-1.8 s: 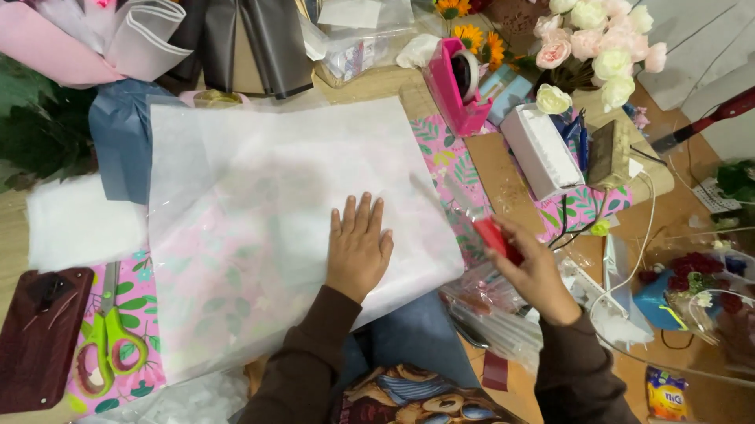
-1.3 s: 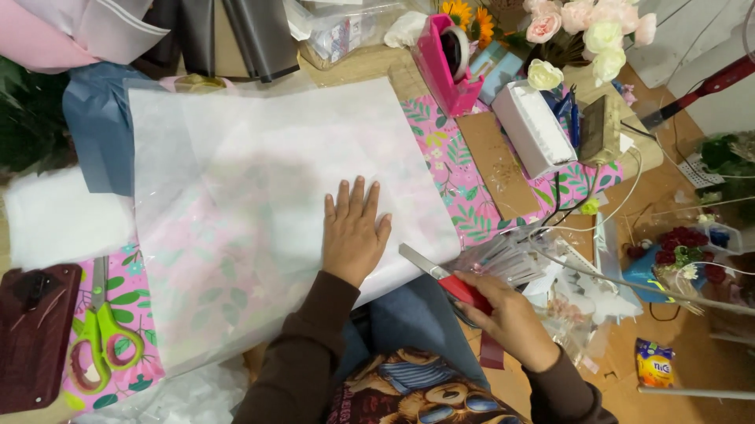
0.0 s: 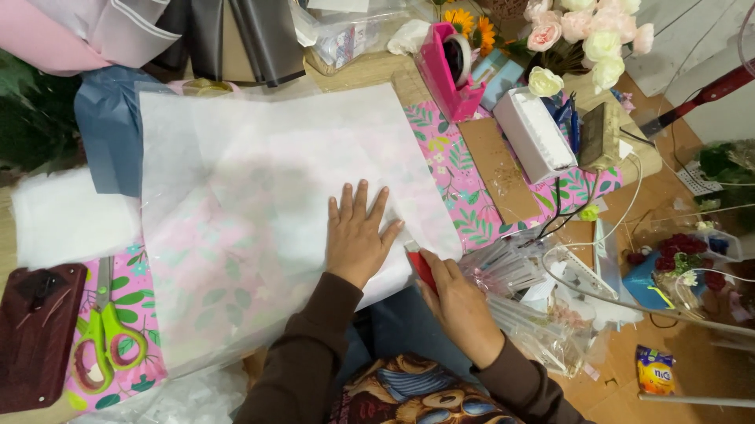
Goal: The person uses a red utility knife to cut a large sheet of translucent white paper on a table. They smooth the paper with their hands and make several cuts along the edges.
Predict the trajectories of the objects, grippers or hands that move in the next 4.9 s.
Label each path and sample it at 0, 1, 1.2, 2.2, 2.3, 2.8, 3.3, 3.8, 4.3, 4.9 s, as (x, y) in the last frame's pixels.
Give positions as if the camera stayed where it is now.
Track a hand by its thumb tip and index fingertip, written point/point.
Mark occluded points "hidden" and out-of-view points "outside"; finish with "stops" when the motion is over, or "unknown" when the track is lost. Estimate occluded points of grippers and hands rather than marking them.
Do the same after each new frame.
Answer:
red utility knife: (423, 270) (435, 260) (423, 247) (415, 223) (414, 220) (414, 209) (429, 196) (469, 181) stops
left hand: (401, 223)/(385, 188) (404, 220)/(384, 188) (403, 219)/(385, 188) (395, 216)/(384, 188) (396, 216)/(384, 189) (395, 216)/(384, 189) (395, 216)/(385, 189) (394, 215)/(382, 187) (323, 208)/(322, 189) (353, 220)/(322, 188)
right hand: (417, 285)/(424, 250) (440, 278)/(439, 251) (426, 264)/(425, 237) (420, 241)/(416, 215) (419, 238)/(414, 211) (421, 225)/(415, 201) (434, 213)/(433, 190) (399, 198)/(391, 176) (381, 211)/(373, 189) (390, 211)/(387, 182)

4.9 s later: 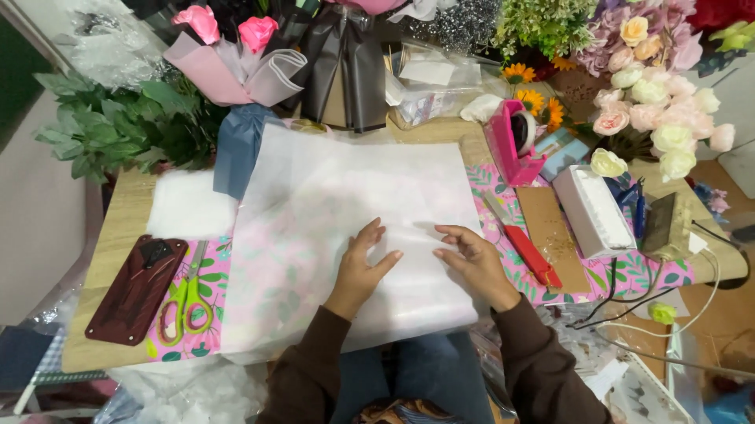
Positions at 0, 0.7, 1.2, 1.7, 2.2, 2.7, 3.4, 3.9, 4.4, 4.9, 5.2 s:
small cut piece of white paper: (419, 271) (256, 239) (208, 198) (191, 206) stops
left hand: (400, 254)/(379, 221) (218, 213)/(205, 199) (173, 200)/(162, 180) (196, 218)/(178, 192) (363, 300)/(362, 272) (360, 306)/(371, 301) (406, 366)/(405, 306) (474, 344)/(469, 305) (397, 310)/(395, 314) (387, 272)/(382, 262) (396, 279)/(383, 256)
right hand: (435, 254)/(437, 227) (462, 249)/(462, 233) (467, 245)/(465, 234) (488, 235)/(484, 227) (408, 315)/(405, 268) (406, 320)/(397, 286) (468, 291)/(455, 275) (437, 223)/(423, 225) (414, 246)/(404, 228) (415, 279)/(420, 252) (408, 280)/(412, 252)

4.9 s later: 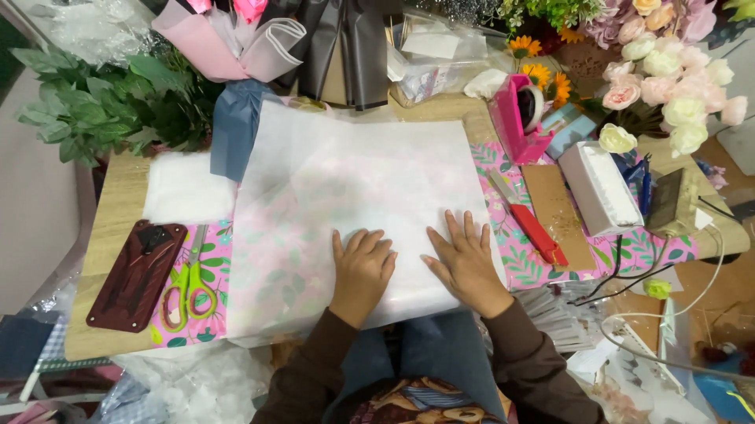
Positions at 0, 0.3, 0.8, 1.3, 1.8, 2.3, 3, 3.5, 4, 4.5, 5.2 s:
left hand: (395, 253)/(389, 243) (405, 260)/(390, 236) (403, 258)/(386, 239) (399, 256)/(383, 238) (397, 254)/(384, 235) (392, 252)/(382, 234) (374, 247)/(374, 232) (389, 257)/(382, 242) (393, 261)/(384, 244) (393, 261)/(382, 244) (405, 271)/(391, 242)
right hand: (424, 259)/(428, 232) (417, 261)/(420, 232) (438, 252)/(435, 230) stops

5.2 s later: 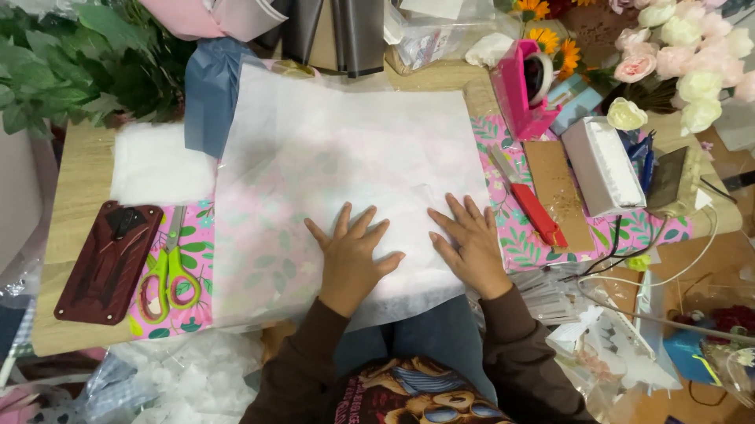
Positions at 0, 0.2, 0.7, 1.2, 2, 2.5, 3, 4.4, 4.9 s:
left hand: (401, 254)/(386, 224) (385, 229)/(380, 213) (423, 224)/(435, 214) (425, 212)/(434, 200) (426, 212)/(433, 200) (365, 188)/(378, 173) (416, 242)/(412, 219) (397, 246)/(384, 229) (389, 243)/(382, 230)
right hand: (432, 236)/(429, 214) (432, 236)/(429, 212) (432, 236)/(431, 214) (436, 236)/(432, 212) (446, 241)/(435, 229) stops

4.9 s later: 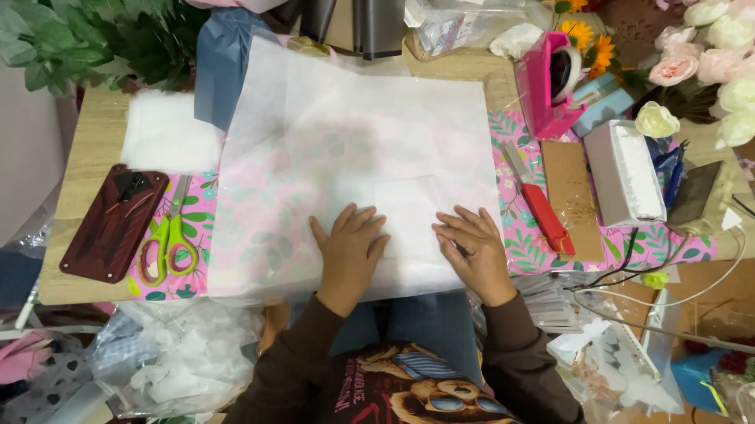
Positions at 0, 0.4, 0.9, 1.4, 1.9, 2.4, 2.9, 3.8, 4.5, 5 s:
red utility knife: (539, 203) (539, 203) (539, 203) (531, 197) (525, 238) (492, 301) (457, 282) (469, 269) (458, 239) (458, 227)
large translucent white paper sheet: (356, 177) (356, 177) (356, 177) (355, 185) (354, 189) stops
left hand: (388, 233)/(383, 220) (388, 233)/(382, 219) (437, 227)/(440, 198) (437, 229)/(435, 195) (436, 229)/(433, 192) (436, 229)/(435, 192) (441, 233)/(437, 192) stops
right hand: (440, 237)/(434, 227) (440, 237)/(434, 227) (440, 237)/(436, 229) (532, 207)/(537, 188) (522, 258)/(533, 229) (494, 324)/(498, 287) (449, 301)/(464, 268) (469, 291)/(476, 261) (458, 257)/(461, 230) (457, 241)/(460, 216)

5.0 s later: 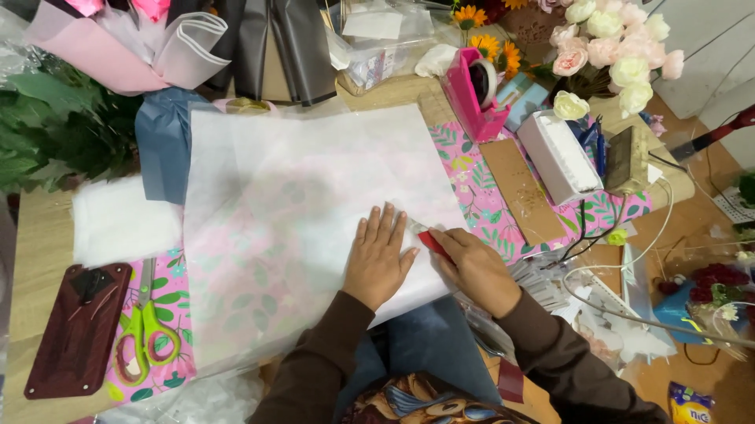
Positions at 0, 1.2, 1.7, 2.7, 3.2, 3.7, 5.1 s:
red utility knife: (431, 241) (455, 193) (452, 200) stops
small cut piece of white paper: hidden hidden (392, 253) (203, 242) (146, 206) (118, 223) (118, 223)
left hand: (419, 248)/(404, 216) (418, 250)/(404, 216) (356, 229)/(341, 198) (165, 220)/(154, 239) (100, 210)/(90, 189) (194, 255)/(189, 237) (412, 388)/(405, 297)
right hand: (433, 255)/(429, 231) (458, 209)/(459, 185) (397, 230)/(390, 202) (444, 215)/(442, 199) (441, 215)/(439, 205) (483, 199)/(479, 188) (432, 202)/(413, 188)

